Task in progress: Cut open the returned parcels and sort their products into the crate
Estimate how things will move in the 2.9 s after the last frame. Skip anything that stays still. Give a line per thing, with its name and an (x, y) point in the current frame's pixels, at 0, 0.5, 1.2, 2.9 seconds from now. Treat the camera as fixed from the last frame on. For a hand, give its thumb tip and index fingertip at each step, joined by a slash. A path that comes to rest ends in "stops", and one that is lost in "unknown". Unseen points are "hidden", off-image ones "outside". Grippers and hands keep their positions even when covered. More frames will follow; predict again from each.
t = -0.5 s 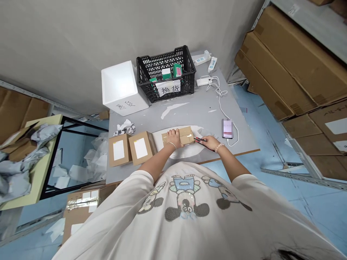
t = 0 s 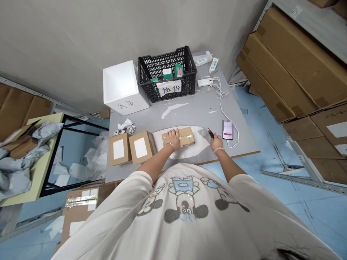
left hand: (184, 146)/(178, 129) (179, 139)/(178, 129) (179, 139)/(174, 134) (166, 138)/(169, 141)
right hand: (212, 139)/(214, 135) (208, 139)/(211, 134) (183, 140)/(186, 139) (190, 138)/(190, 140)

